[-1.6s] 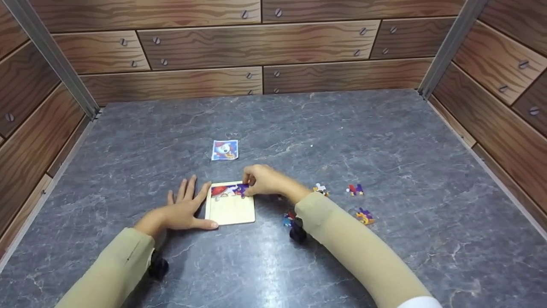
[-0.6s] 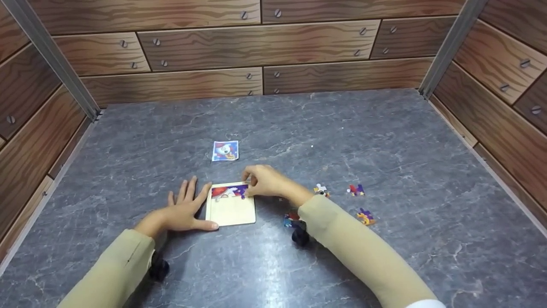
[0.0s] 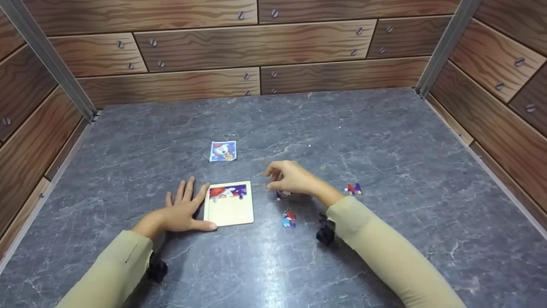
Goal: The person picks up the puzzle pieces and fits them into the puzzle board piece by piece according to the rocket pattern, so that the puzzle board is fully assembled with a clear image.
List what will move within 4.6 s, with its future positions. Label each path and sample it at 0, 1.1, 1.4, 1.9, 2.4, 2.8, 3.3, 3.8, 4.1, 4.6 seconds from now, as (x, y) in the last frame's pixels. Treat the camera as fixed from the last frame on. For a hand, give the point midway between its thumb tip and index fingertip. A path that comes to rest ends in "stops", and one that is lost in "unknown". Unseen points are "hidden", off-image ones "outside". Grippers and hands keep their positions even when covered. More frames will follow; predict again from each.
white and purple puzzle piece: (283, 194) (284, 194) (284, 194) (284, 192) (282, 186) (276, 183) (266, 182) (251, 185) (238, 188) (224, 195)
right hand: (275, 186) (292, 198) (293, 199) (294, 196) (292, 192) (287, 189) (277, 188) (262, 192) (251, 195) (237, 200)

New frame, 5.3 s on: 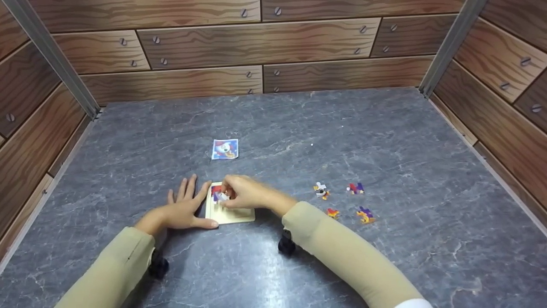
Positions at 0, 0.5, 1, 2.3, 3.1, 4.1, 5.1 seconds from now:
right hand: (233, 202) (232, 205) (225, 205) (264, 188) (303, 181) (330, 194) (332, 195)

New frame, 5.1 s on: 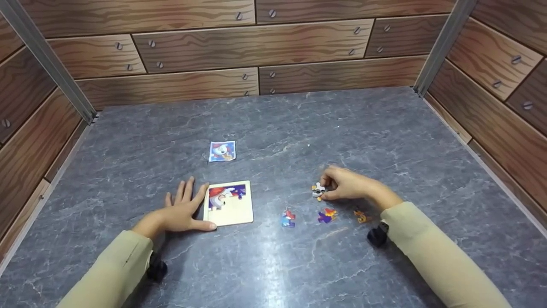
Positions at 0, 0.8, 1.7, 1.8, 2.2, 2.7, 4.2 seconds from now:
white, black and orange puzzle piece: (319, 191) (303, 185) (276, 187) (273, 188) (259, 192) (243, 197) (228, 203)
right hand: (329, 195) (314, 191) (288, 193) (285, 193) (272, 198) (257, 201) (242, 205)

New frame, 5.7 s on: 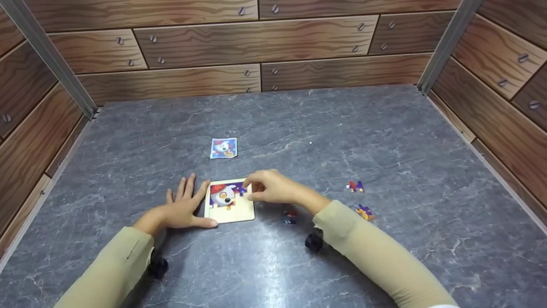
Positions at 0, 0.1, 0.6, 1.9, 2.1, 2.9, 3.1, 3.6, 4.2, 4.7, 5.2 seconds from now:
red and purple puzzle piece: (356, 186) (356, 186) (356, 186) (356, 186) (356, 186) (355, 187) (355, 187) (356, 186) (348, 181) (333, 181) (318, 183)
right hand: (255, 196) (261, 195) (279, 189) (342, 177) (352, 179) (365, 192) (365, 192) (366, 191) (358, 187) (344, 187) (329, 189)

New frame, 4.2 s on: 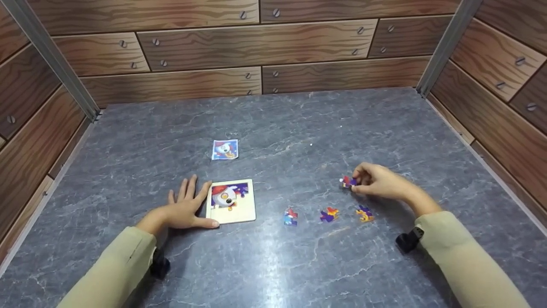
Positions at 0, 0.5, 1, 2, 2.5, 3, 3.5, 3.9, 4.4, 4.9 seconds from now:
red and purple puzzle piece: (349, 182) (334, 182) (319, 184) (280, 189) (266, 192) (251, 195) (244, 198) stops
right hand: (359, 188) (344, 188) (330, 190) (294, 195) (279, 198) (264, 200) (258, 202) (255, 203) (250, 204) (262, 197)

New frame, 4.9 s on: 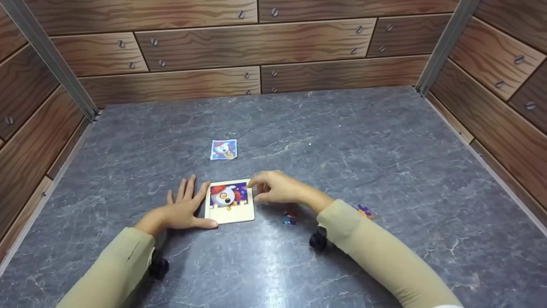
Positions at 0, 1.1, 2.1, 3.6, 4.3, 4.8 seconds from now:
light blue and red puzzle piece: (289, 217) (289, 217) (288, 218) (263, 207) (234, 205) (219, 209)
right hand: (260, 197) (295, 208) (299, 223) (276, 213) (248, 210) (235, 211)

